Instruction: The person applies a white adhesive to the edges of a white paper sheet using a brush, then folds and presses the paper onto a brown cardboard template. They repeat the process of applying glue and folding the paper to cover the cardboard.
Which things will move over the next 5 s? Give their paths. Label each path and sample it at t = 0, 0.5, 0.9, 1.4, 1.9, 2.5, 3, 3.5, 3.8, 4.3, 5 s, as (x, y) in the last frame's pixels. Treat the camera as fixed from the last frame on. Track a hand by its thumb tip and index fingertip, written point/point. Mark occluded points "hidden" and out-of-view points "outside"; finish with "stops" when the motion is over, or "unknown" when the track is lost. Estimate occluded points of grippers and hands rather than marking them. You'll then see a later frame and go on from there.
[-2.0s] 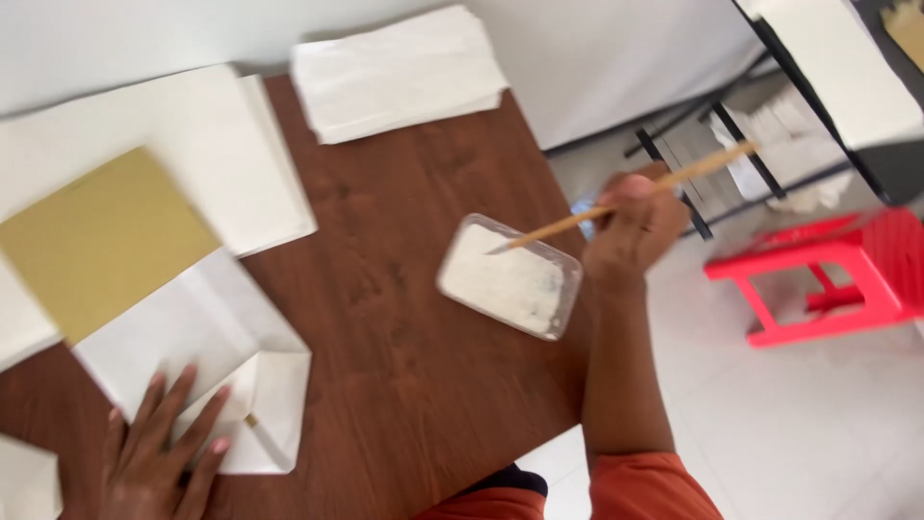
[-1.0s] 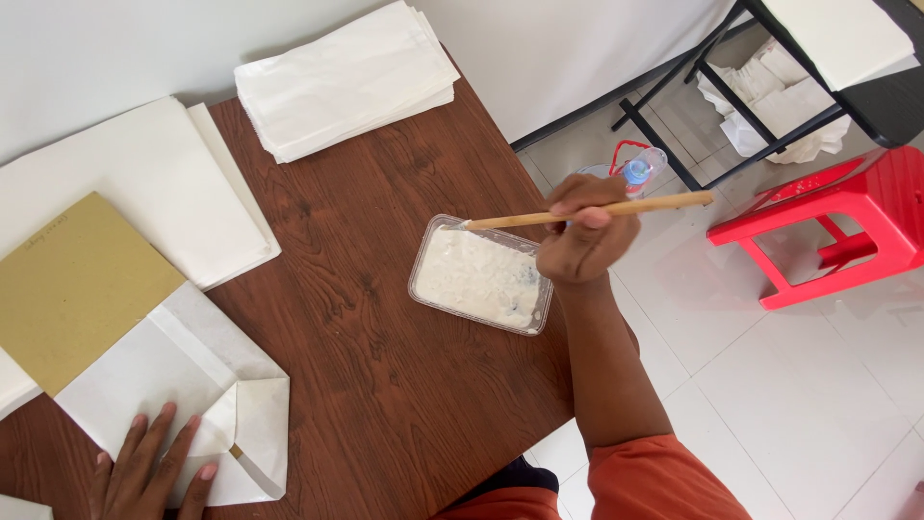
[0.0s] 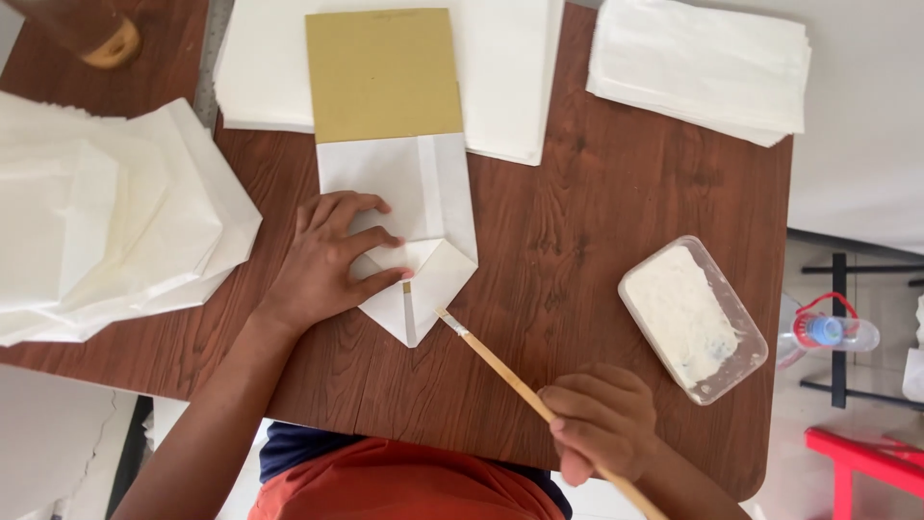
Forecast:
wooden glue brush: (556, 419) (538, 423) (542, 410) (534, 408) (535, 419) (535, 414) (555, 404) (565, 394) (553, 393) (674, 308) (695, 287)
left hand: (405, 274)/(396, 251) (410, 278)/(389, 248) (411, 278)/(389, 246) (412, 276)/(387, 246) (411, 272)/(384, 249) (394, 247)/(382, 251) (395, 247)/(383, 252) (395, 246)/(382, 249) (396, 248)/(382, 249) (399, 265)/(392, 248) (383, 317)/(383, 297)
right hand: (572, 479)/(563, 436) (563, 468)/(541, 437) (577, 467)/(553, 428) (536, 441)/(533, 418) (552, 457)/(541, 431) (568, 469)/(539, 429) (585, 457)/(562, 415) (577, 418)/(560, 392) (575, 428)/(539, 389) (722, 286)/(672, 310) (752, 244)/(741, 291)

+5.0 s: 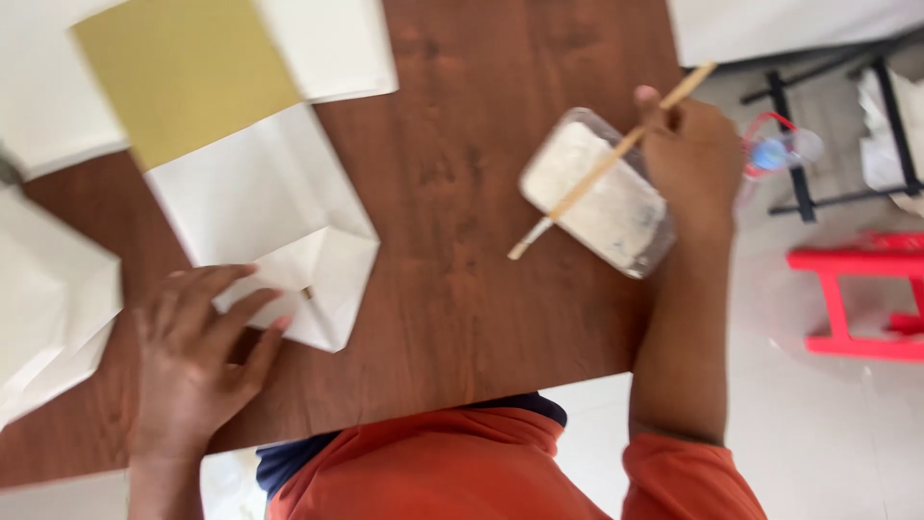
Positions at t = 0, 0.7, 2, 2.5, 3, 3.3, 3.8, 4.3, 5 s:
folded white paper bag: (267, 224) (241, 246) (251, 245) (242, 256) (247, 252) (249, 250) stops
left hand: (281, 314)/(269, 294) (281, 380)/(252, 331) (262, 364)/(250, 345) (252, 357)/(264, 364) (257, 356)/(267, 365) (272, 354)/(271, 360) (276, 348)/(271, 346) (277, 333)/(272, 337) (281, 311)/(277, 321)
right hand: (646, 90)/(653, 145) (423, 270)/(425, 278) (334, 353)/(343, 344) (333, 333)/(315, 323) (324, 323)/(329, 331) (322, 321)/(318, 334) (319, 313)/(318, 313) (319, 302)/(326, 304) (312, 304)/(326, 303)

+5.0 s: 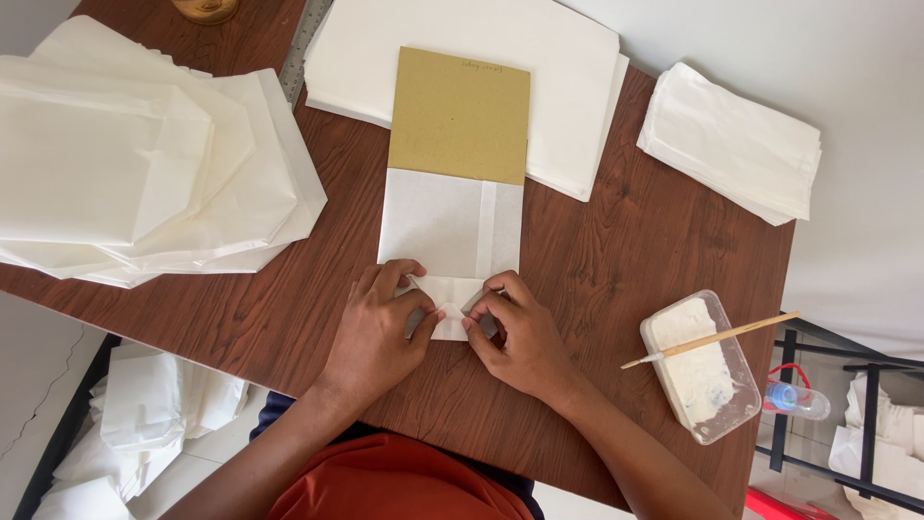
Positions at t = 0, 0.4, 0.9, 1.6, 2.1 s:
left hand: (434, 310)/(427, 317) (433, 312)/(424, 318) (439, 305)/(428, 277) (436, 307)/(431, 275) (420, 330)/(432, 274)
right hand: (466, 320)/(479, 326) (463, 308)/(482, 314) (480, 329)/(481, 302) (485, 337)/(478, 295) (461, 319)/(465, 272)

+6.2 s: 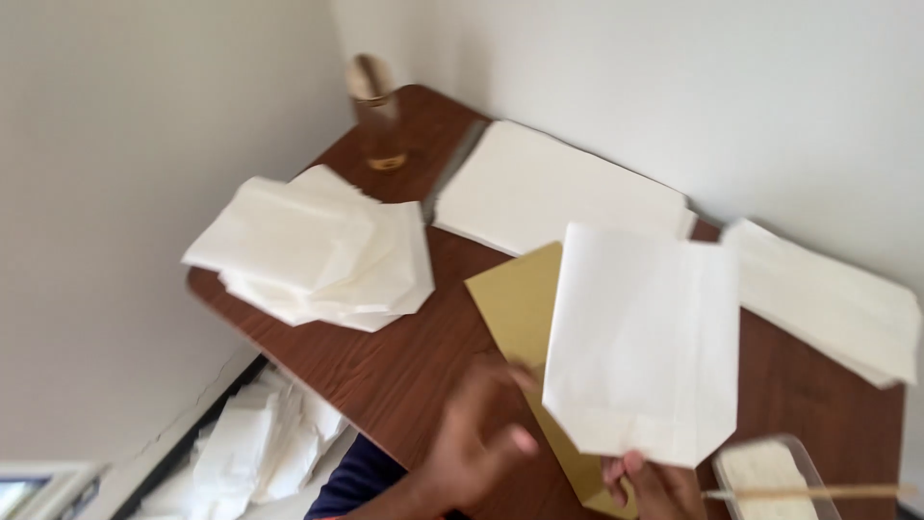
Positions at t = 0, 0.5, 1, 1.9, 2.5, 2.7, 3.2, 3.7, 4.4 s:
folded white paper bag: (641, 344) (315, 262) (274, 234) hidden hidden hidden hidden hidden hidden
brown cardboard template: (525, 318) (525, 318) (518, 336) (661, 391) (697, 425) (667, 411) (665, 341) (749, 385) (516, 270)
white paper sheet: (556, 188) (556, 188) (556, 188) (562, 209) (571, 214) (580, 245) (485, 403) (495, 429) (498, 388)
left hand: (529, 436)/(529, 386) (313, 336)/(326, 366) (414, 370)/(381, 392) (523, 254)/(530, 250) (542, 217)/(541, 225) (550, 257)/(544, 264) (442, 481)/(425, 495) outside/(495, 482) (502, 445)/(508, 403)

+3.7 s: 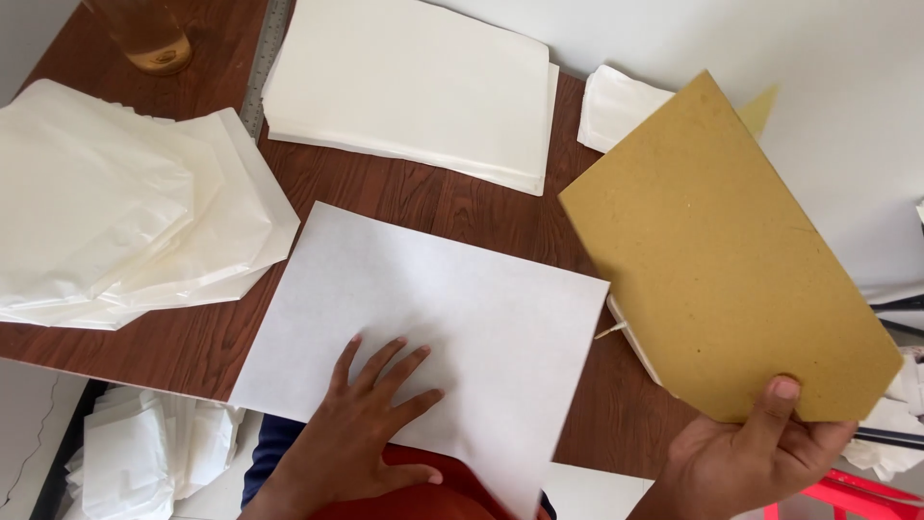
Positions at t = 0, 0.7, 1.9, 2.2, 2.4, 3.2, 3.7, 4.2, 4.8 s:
brown cardboard template: (707, 246) (429, 176) (423, 186) (444, 193) (447, 197) (450, 202) (451, 207) (455, 225) (475, 219)
white paper sheet: (426, 347) (416, 305) (409, 317) stops
left hand: (446, 478)/(442, 397) (438, 361)/(432, 318) (411, 356)/(397, 304) stops
right hand: (788, 384)/(826, 372) (490, 352)/(469, 331) (488, 382)/(487, 351) stops

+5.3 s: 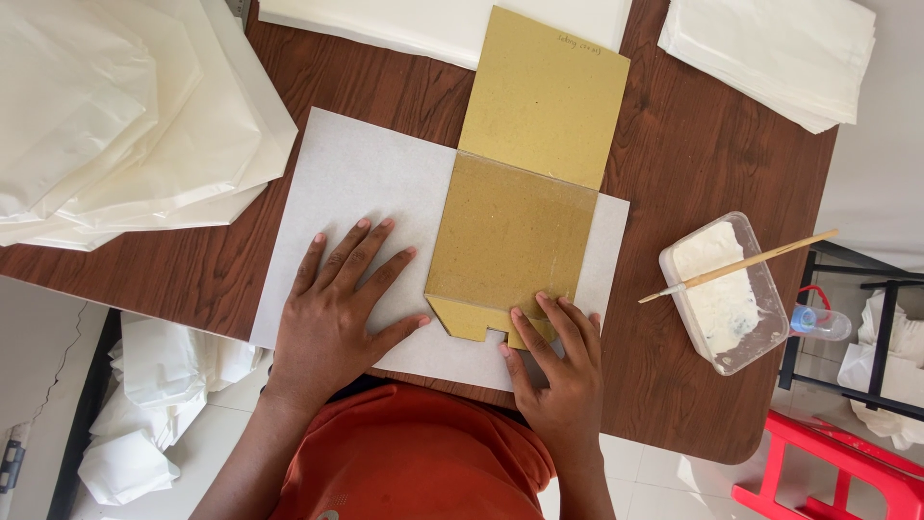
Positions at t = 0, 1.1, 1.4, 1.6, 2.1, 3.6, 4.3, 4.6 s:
brown cardboard template: (527, 176) (530, 181) (528, 182) (528, 183) (530, 182) (556, 144) (537, 182) (536, 188)
white paper sheet: (427, 256) (427, 256) (427, 256) (427, 256) (425, 258) (513, 291) (435, 254) (435, 254)
left hand: (428, 313)/(410, 251) (349, 338)/(263, 272) (339, 337)/(257, 273) (339, 335)/(256, 273) (336, 325)/(328, 296) (484, 357)/(514, 273) (468, 432)/(490, 426) (468, 351)/(461, 280)
right hand: (507, 345)/(514, 316) (508, 347)/(515, 316) (508, 348)/(515, 317) (506, 348)/(516, 317) (506, 348)/(517, 315) (563, 362)/(572, 331) (526, 354)/(548, 315) (522, 353)/(535, 319)

